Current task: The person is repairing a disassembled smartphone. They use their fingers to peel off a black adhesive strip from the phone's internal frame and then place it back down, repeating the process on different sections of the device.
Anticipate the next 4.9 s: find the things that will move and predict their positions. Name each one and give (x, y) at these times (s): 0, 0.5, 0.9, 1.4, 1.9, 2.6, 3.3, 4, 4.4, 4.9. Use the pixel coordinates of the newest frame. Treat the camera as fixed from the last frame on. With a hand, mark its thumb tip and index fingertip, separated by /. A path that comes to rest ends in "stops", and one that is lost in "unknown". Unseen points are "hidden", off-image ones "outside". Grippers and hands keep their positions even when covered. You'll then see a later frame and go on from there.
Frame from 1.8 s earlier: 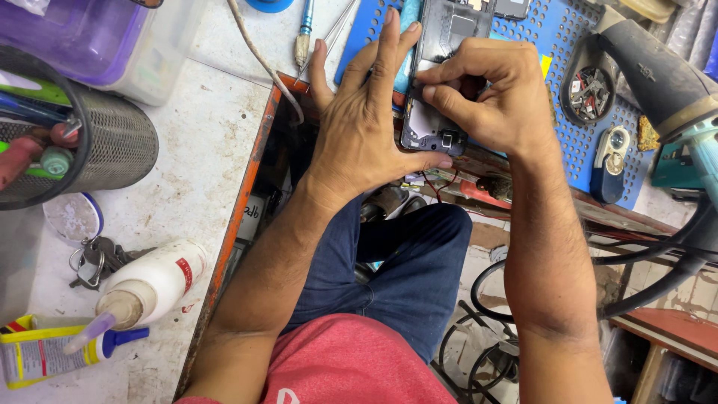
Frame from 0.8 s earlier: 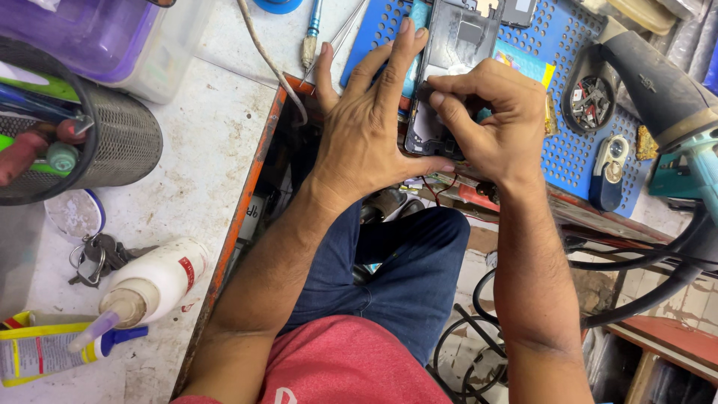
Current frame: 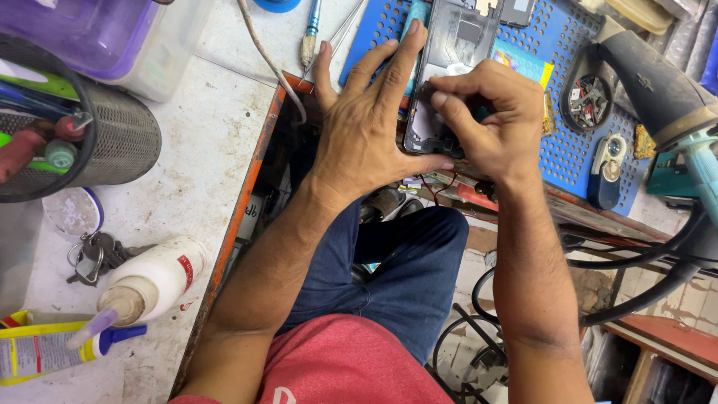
black adhesive wad: (427, 92) (423, 92) (422, 95) (420, 98) (419, 106) (413, 125) (413, 134) (451, 112) (437, 155) (452, 115)
left hand: (452, 176)/(413, 32) (443, 177)/(420, 42) (443, 174)/(419, 44) (443, 172)/(420, 47) (446, 170)/(421, 47) (447, 160)/(422, 46) (449, 157)/(424, 48) (445, 179)/(411, 43) (427, 187)/(408, 122) (401, 168)/(397, 154)
right hand: (441, 93)/(442, 85) (438, 96)/(439, 84) (439, 100)/(438, 88) (436, 101)/(435, 93) (434, 109)/(430, 100) (429, 129)/(425, 118) (426, 139)/(427, 130) (461, 114)/(461, 98) (446, 159)/(451, 147) (462, 121)/(470, 109)

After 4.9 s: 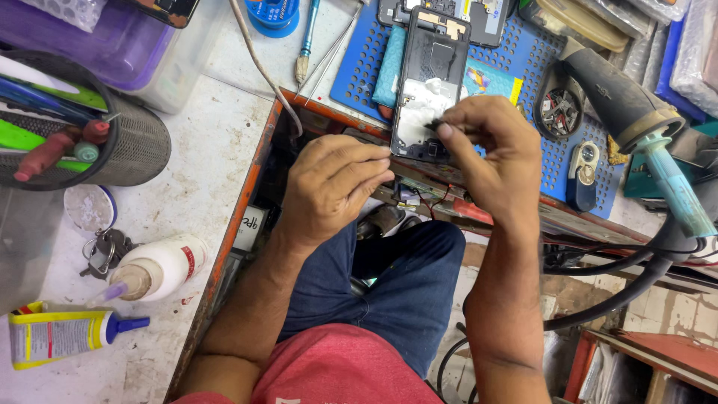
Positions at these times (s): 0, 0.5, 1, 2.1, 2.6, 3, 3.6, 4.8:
black adhesive wad: (435, 126) (421, 107) (415, 119) (409, 135) (409, 139) (406, 147) (414, 148) (398, 150)
left hand: (391, 175)/(385, 161) (440, 183)/(396, 82) (439, 179)/(400, 83) (440, 174)/(399, 83) (438, 177)/(399, 83) (434, 175)/(393, 83) (431, 177)/(397, 88) (428, 174)/(396, 88)
right hand: (445, 131)/(451, 121) (433, 109)/(430, 93) (427, 121)/(421, 108) (423, 138)/(415, 123) (421, 142)/(416, 128) (416, 149)/(409, 136) (425, 153)/(418, 139) (416, 153)/(401, 141)

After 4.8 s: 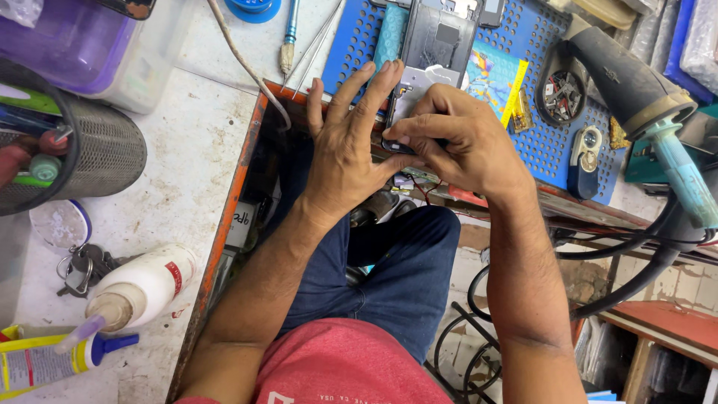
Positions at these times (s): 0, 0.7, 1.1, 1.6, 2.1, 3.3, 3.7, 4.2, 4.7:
black phone internal frame: (431, 71) (432, 69) (430, 70) (424, 75) (423, 60) (450, 78) stops
black adhesive wad: (393, 140) (394, 139) (391, 142) (467, 100) (502, 162) (398, 44) (393, 48) (392, 51) (389, 53)
left hand: (425, 164)/(389, 74) (423, 165)/(390, 74) (421, 163)/(391, 75) (420, 165)/(381, 59) (440, 112)/(405, 0) (412, 131)/outside (410, 128)/outside stops
right hand: (412, 143)/(396, 132) (414, 146)/(395, 132) (410, 145)/(392, 135) (475, 103)/(477, 92) (508, 168)/(516, 159) (408, 50)/(405, 28) (401, 54)/(397, 30) (400, 58)/(394, 33) (398, 60)/(390, 39)

